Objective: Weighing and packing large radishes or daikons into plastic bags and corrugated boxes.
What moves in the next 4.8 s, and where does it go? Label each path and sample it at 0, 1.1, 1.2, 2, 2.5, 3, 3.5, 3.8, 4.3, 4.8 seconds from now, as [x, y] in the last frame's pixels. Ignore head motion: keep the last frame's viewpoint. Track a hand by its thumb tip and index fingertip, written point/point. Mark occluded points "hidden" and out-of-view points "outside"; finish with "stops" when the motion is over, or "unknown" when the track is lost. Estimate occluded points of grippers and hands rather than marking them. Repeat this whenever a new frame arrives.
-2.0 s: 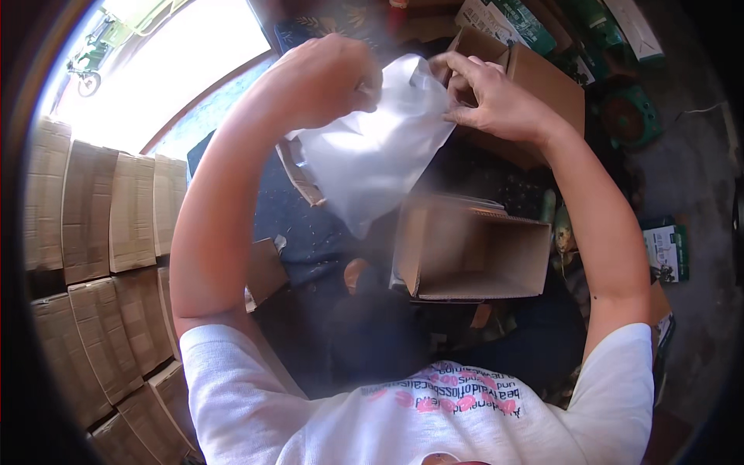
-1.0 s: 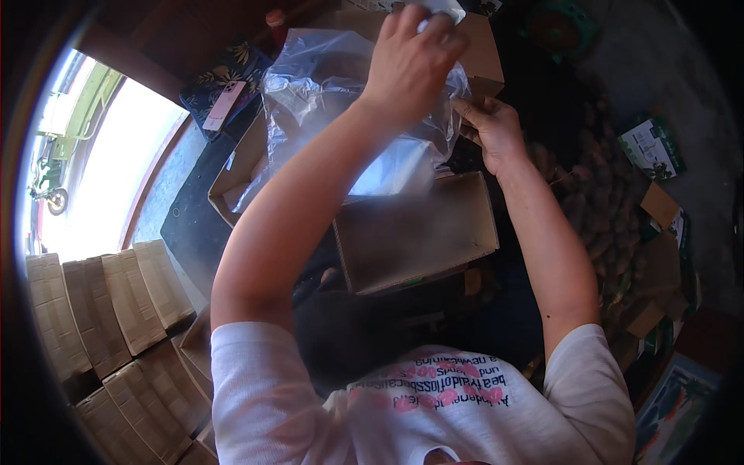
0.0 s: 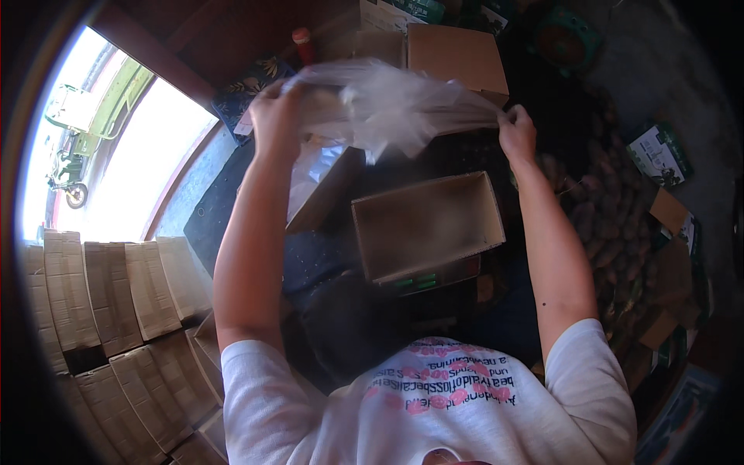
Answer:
clear plastic bag: [389, 107] [451, 209] [451, 224] [450, 248] [428, 219] [430, 221] [434, 230] [431, 235] [433, 240] [425, 234]
left hand: [313, 79]/[313, 80] [339, 211]/[390, 195] [354, 219]/[396, 205] [378, 226]/[389, 209] [338, 206]/[345, 202] [327, 211]/[327, 198] [373, 271]/[379, 264] [370, 291]/[379, 286] [357, 301]/[373, 300] [331, 266]/[342, 265]
right hand: [499, 115]/[504, 117] [574, 194]/[540, 179] [567, 200]/[533, 188] [508, 191]/[499, 177] [499, 170]/[497, 169] [513, 178]/[507, 169] [520, 246]/[521, 236] [514, 256]/[514, 244] [521, 261]/[520, 255] [515, 260]/[508, 253]

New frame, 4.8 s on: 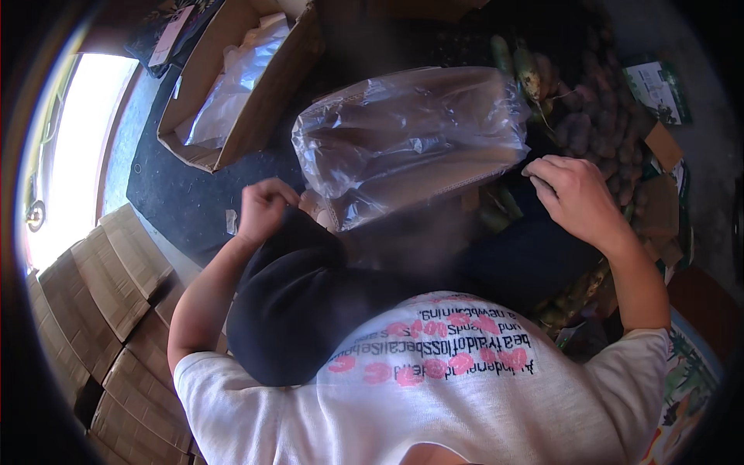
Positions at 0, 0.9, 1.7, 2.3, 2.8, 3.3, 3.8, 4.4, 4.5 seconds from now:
clear plastic bag: [409, 142] [413, 163] [438, 145] [422, 146] [414, 133] [400, 112] [427, 124] stops
open corrugated box: [412, 148] [413, 166] [436, 147] [421, 149] [407, 133] [392, 118] [416, 130] stops
large long green radish: hidden hidden hidden hidden hidden [490, 262] [473, 260] [457, 252] [457, 252]
left hand: [283, 198]/[296, 194] [355, 111]/[375, 89] [346, 113]/[375, 91] [353, 112]/[375, 91] [329, 108]/[340, 85] [317, 94]/[323, 66] [376, 80]/[380, 31] [393, 101]/[386, 48] [400, 102]/[388, 46]
right hand: [539, 184]/[529, 174] [389, 163]/[369, 145] [512, 198]/[507, 192] [497, 123]/[486, 125] [707, 256]/[710, 233] [538, 287]/[547, 278] [505, 299]/[522, 293] [519, 298]/[532, 306] [525, 292]/[536, 295]

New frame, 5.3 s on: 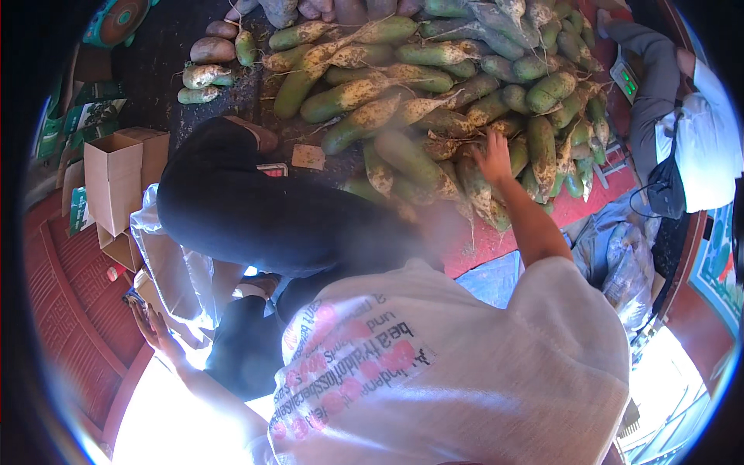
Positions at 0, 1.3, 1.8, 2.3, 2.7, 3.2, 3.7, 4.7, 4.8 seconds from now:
large long green radish: [413, 163] [413, 163] [413, 163] [413, 163] [413, 163] [413, 163] [413, 163] [424, 152] [433, 144]
muddy green radish: hidden [417, 93] [366, 112] [316, 108] [311, 115] [287, 33] [315, 32] hidden hidden
left hand: [149, 311]/[134, 304] [359, 77]/[358, 55] [331, 79]/[329, 77] [330, 113]/[299, 120] [307, 108]/[276, 123] [124, 269]/[101, 260] [126, 303]/[117, 298] [138, 258]/[123, 242] [169, 205]/[161, 178]
right hand: [473, 150]/[486, 128] [469, 76]/[419, 106] [396, 87]/[386, 84] [348, 131]/[351, 103] [334, 141]/[322, 92] [324, 29]/[296, 15] [418, 80]/[406, 61] [419, 182]/[428, 145] [415, 173]/[420, 143]

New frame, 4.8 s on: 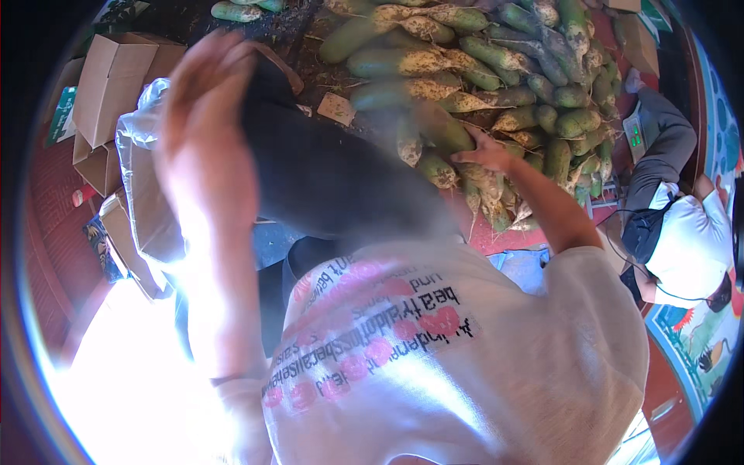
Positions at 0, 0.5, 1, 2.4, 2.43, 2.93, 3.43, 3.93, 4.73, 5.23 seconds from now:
clear plastic bag: [145, 174] [145, 174] [145, 174] [174, 216] [174, 215] [177, 213] [180, 206] [184, 202] [175, 196] [162, 197]
open corrugated box: [151, 192] [151, 192] [151, 192] [177, 218] [177, 217] [180, 214] [184, 213] [187, 203] [168, 211] [171, 207]
large long green radish: [448, 131] [419, 9] outside [171, 221] [173, 218] [187, 205] [164, 238] [129, 233] hidden [450, 57]
left hand: [222, 86]/[216, 52] outside outside [139, 213]/[135, 192] [139, 213]/[136, 192] [143, 209]/[139, 190] [147, 209]/[146, 190] [148, 208]/[145, 190] [141, 216]/[139, 201] [135, 177]/[116, 151]
right hand: [450, 152]/[455, 126] [462, 43]/[448, 13] [424, 35]/outside [200, 204]/[188, 186] [203, 202]/[189, 185] [217, 180]/[192, 164] [182, 213]/[168, 206] [145, 190]/[117, 178] unknown

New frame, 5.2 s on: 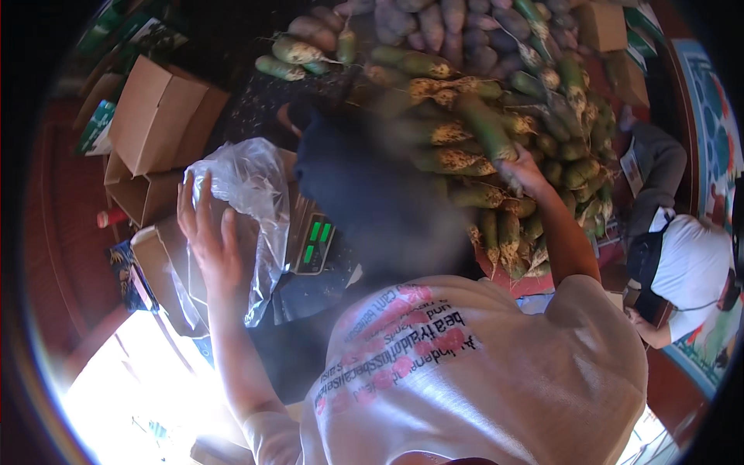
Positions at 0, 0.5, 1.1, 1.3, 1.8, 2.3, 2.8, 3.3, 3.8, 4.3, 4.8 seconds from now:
clear plastic bag: [242, 227] [242, 227] [242, 227] [242, 227] [242, 227] [242, 227] [242, 227] [242, 227] [242, 227] [231, 255] [247, 254]
open corrugated box: [242, 238] [242, 238] [242, 238] [242, 238] [242, 238] [242, 238] [242, 238] [242, 238] [242, 238] [235, 257] [247, 254]
large long green radish: [488, 131] [451, 196] [459, 189] stops
short plump green radish: hidden [535, 177] [535, 177] [527, 174] [534, 176] [532, 172] [537, 158] [508, 147] [540, 116] [188, 198] [257, 241]
left hand: [229, 204]/[209, 174] [275, 189]/[253, 154] [262, 186]/[229, 162] [245, 190]/[213, 172] [212, 228]/[182, 217] [426, 98]/[419, 76] [559, 141]/[539, 106] [489, 105]/[483, 108] [509, 84]/[490, 35] [204, 258]/[180, 224] [207, 247]/[204, 225]
right hand: [500, 161]/[509, 139] [477, 222]/[477, 186] [505, 208]/[513, 191] [518, 189]/[522, 185] [515, 178]/[512, 180] [563, 194]/[558, 203] [552, 193]/[556, 155] [505, 181]/[524, 136] [538, 125]/[546, 106] [191, 235]/[146, 210] [272, 253]/[253, 238]

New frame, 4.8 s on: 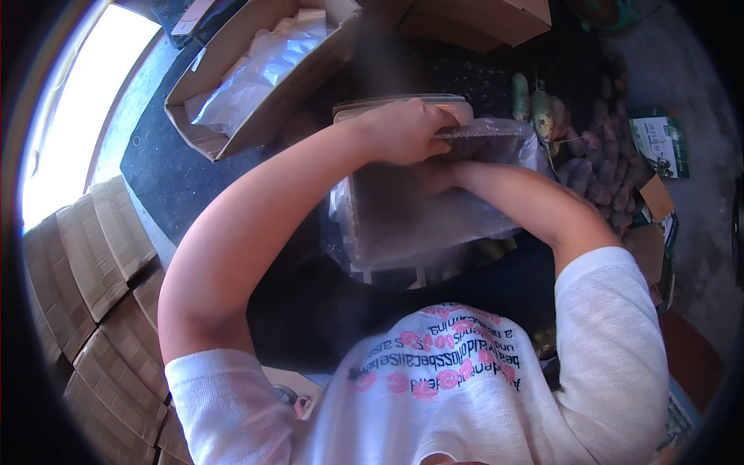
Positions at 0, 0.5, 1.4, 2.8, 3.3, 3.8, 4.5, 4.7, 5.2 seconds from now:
clear plastic bag: [430, 195] [445, 201] [504, 214] [504, 214] [504, 214] [504, 214] [504, 214] [504, 214] [431, 204]
open corrugated box: [430, 195] [443, 204] [486, 217] [486, 217] [486, 217] [486, 217] [486, 217] [486, 217] [431, 203]
green radish with long taproot: hidden hidden [482, 347] [502, 339] [584, 311] [597, 309] [668, 201] [635, 98] [462, 193]
left hand: [440, 147]/[452, 126] [437, 148]/[447, 126] [477, 130]/[495, 79] [628, 223]/[640, 192] [577, 341]/[581, 308] [634, 299]/[606, 306] [695, 133]/[664, 136] [612, 4]/[582, 35] [425, 148]/[441, 124]
right hand: [420, 210]/[394, 162] [437, 170]/[431, 167] [482, 344]/[485, 343] [511, 342]/[504, 335] [565, 331]/[565, 320] [588, 333]/[613, 307] [701, 217]/[662, 210] [680, 165]/[665, 110] [502, 226]/[479, 164]

